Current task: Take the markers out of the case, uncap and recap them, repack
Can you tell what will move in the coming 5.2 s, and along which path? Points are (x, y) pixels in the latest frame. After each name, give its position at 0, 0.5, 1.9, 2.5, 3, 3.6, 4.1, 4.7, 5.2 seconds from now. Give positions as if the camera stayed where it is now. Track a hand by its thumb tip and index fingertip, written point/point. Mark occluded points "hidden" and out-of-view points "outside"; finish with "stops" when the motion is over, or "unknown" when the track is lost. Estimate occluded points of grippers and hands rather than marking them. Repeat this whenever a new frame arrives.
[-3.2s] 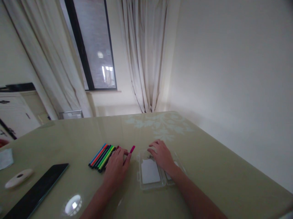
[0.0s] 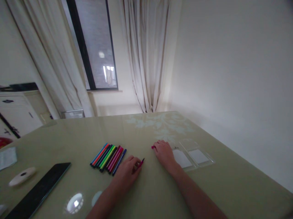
magenta marker: (138, 167) (138, 168) (134, 173) stops
dark blue marker: (119, 162) (119, 162) (129, 155) (133, 165) (131, 171) stops
red marker: (116, 161) (116, 161) (116, 161) (116, 161) (119, 160) (122, 159) (129, 158) (128, 159) (129, 164)
dark blue marker cap: hidden hidden (157, 139) (152, 143) (152, 143) (154, 147) stops
left hand: (140, 167)/(142, 166) (140, 167)/(139, 165) (129, 154)/(131, 155) (139, 164)/(137, 165) (131, 157)/(127, 159) (123, 157)/(120, 161) (130, 157)/(129, 160) stops
right hand: (155, 147)/(154, 149) (155, 147)/(155, 148) (157, 139)/(156, 138) (152, 145)/(152, 143) (154, 142)/(152, 140) (156, 148)/(153, 148) (150, 149)/(148, 146) (157, 141)/(156, 139) (155, 140)/(154, 140)

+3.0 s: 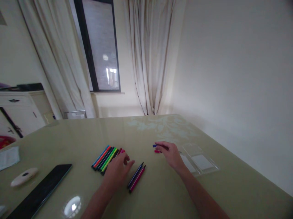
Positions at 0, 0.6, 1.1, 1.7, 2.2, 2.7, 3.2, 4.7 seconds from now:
red marker: (120, 163) (124, 162) (131, 161) (130, 162) (131, 167) (129, 173) stops
pink marker: (116, 161) (116, 161) (116, 161) (116, 161) (116, 161) (120, 159) (137, 161) (130, 168)
red marker cap: hidden hidden hidden (160, 142) (158, 144) (155, 153) hidden hidden
left hand: (132, 161)/(129, 163) (124, 160)/(122, 164) (131, 160)/(130, 163) (132, 158)/(130, 162) (131, 161)/(131, 165) (119, 159)/(117, 163) (139, 160)/(141, 161) (136, 172)/(132, 168)
right hand: (156, 146)/(154, 143) (158, 152)/(155, 152) (152, 153)/(150, 149) (160, 144)/(159, 142) (158, 144)/(156, 143) (156, 155)/(154, 155) (143, 157)/(141, 158) (155, 157)/(155, 158)

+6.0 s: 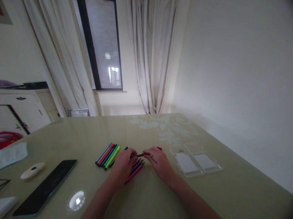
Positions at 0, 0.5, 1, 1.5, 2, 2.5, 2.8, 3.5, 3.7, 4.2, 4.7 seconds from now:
brown marker: (137, 156) (127, 157) (132, 166) (129, 170) stops
black marker: (125, 150) (125, 150) (125, 150) (128, 155) (136, 157) (127, 160) (128, 166) stops
yellow marker: (113, 157) (113, 157) (113, 157) (113, 157) (113, 157) (113, 157) (117, 152) (133, 153) (143, 154) (131, 157) (125, 158)
brown marker cap: hidden (161, 145) (158, 152) hidden hidden hidden hidden hidden hidden hidden hidden
black marker cap: hidden hidden hidden hidden (157, 145) (163, 146) (166, 148) (165, 149) (165, 150) stops
yellow marker cap: hidden hidden hidden hidden hidden hidden hidden hidden hidden (161, 141) (156, 154)
left hand: (135, 156)/(136, 157) (128, 154)/(129, 157) (140, 170)/(133, 166) (128, 154)/(129, 154) (135, 155)/(137, 155) (127, 157)/(128, 158) (115, 152)/(114, 152) (130, 154)/(130, 155) (139, 156)/(141, 156) (137, 155)/(132, 160) (121, 155)/(121, 158)
right hand: (144, 155)/(141, 153) (161, 146)/(159, 146) (158, 154)/(156, 155) (148, 153)/(145, 148) (157, 145)/(154, 145) (164, 148)/(160, 146) (167, 149)/(164, 149) (153, 150)/(152, 146) (145, 155)/(145, 156) (159, 144)/(157, 142) (158, 156)/(156, 155)

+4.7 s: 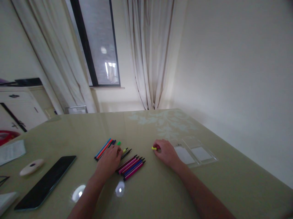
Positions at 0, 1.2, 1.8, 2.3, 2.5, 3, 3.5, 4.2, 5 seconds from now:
yellow marker: (123, 153) hidden (124, 159) stops
light green marker: (118, 145) (140, 152) (118, 149) (123, 156) stops
dark purple marker: (108, 149) (108, 149) (108, 149) (112, 144) (111, 146) (138, 149) (119, 146) (122, 155) (122, 155)
dark green marker: (106, 151) (106, 151) (106, 151) (106, 151) (106, 151) (106, 151) (107, 149) (109, 147) (125, 144)
light green marker cap: hidden hidden (165, 135) (162, 147) stops
dark purple marker cap: hidden hidden hidden hidden hidden hidden (161, 136) (155, 142) (153, 147)
left hand: (120, 150)/(120, 153) (141, 154)/(140, 157) (123, 147)/(121, 148) (112, 148)/(111, 148) (111, 149)/(110, 151) (134, 151)/(135, 150) (126, 147)/(122, 148) (108, 149)/(106, 148) (123, 145)/(125, 145)
right hand: (156, 150)/(154, 149) (143, 152)/(142, 151) (166, 135)/(164, 134) (166, 148)/(164, 149) (165, 148)/(164, 149) (146, 149)/(146, 143) (160, 136)/(158, 136) (154, 144)/(151, 141) (154, 148)/(154, 148)

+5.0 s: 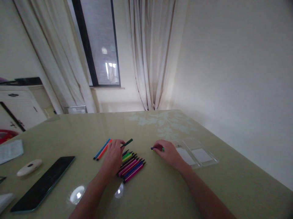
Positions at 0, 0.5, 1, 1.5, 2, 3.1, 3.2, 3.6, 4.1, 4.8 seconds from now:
magenta marker: (135, 172) (135, 172) (135, 172) (139, 170) (131, 163) (130, 170) stops
dark blue marker: (134, 170) (134, 170) (134, 170) (138, 166) (131, 160) (130, 167) stops
dark green marker: (125, 145) (136, 152) (118, 147) (122, 156) (118, 153) (123, 148) stops
orange marker: (104, 150) (104, 150) (104, 150) (104, 150) (104, 150) (104, 150) (104, 150) (109, 142) (112, 144) (113, 143)
dark green marker cap: hidden hidden (159, 138) (162, 136) (162, 143) (159, 144) (159, 144) (163, 148) (162, 149) (162, 151)
left hand: (122, 146)/(125, 145) (138, 153)/(138, 153) (127, 147)/(123, 147) (143, 166)/(134, 148) (137, 159)/(123, 146) (126, 147)/(123, 147) (126, 146)/(124, 148) (114, 143)/(114, 145) (111, 145)/(111, 146) (120, 143)/(117, 142)
right hand: (154, 149)/(154, 149) (145, 155)/(145, 148) (159, 139)/(157, 138) (162, 137)/(160, 135) (162, 145)/(162, 144) (158, 146)/(157, 144) (159, 145)/(157, 144) (163, 152)/(163, 151) (150, 147)/(150, 145) (164, 134)/(161, 134)

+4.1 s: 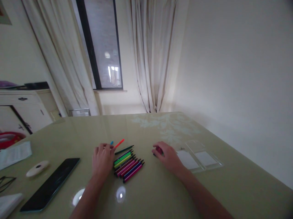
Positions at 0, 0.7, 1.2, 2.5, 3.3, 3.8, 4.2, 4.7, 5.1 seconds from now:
magenta marker: (134, 173) (134, 173) (134, 173) (134, 173) (134, 173) (137, 165) (136, 166) (132, 164) (128, 170)
orange marker: (116, 147) (117, 145) (123, 154) hidden (121, 153) (114, 158) hidden hidden hidden
light blue marker: (111, 143) (111, 143) (111, 143) (131, 147) (116, 152) (113, 157) (114, 153) (114, 151) (116, 149)
orange marker cap: hidden (167, 137) (157, 148) (163, 156) stops
light blue marker cap: hidden hidden hidden (168, 138) (164, 141) (162, 158) stops
left hand: (115, 148)/(114, 149) (123, 146)/(120, 145) (120, 151)/(121, 154) (130, 149)/(132, 149) (120, 149)/(120, 150) (140, 159)/(126, 149) (141, 162)/(124, 150) (137, 161)/(123, 148) (120, 148)/(110, 146)
right hand: (153, 150)/(152, 148) (166, 137)/(164, 137) (156, 149)/(155, 147) (165, 140)/(163, 137) (164, 139)/(161, 139) (164, 159)/(161, 158) (163, 159)/(162, 157) (162, 158)/(163, 156) (158, 149)/(160, 150)

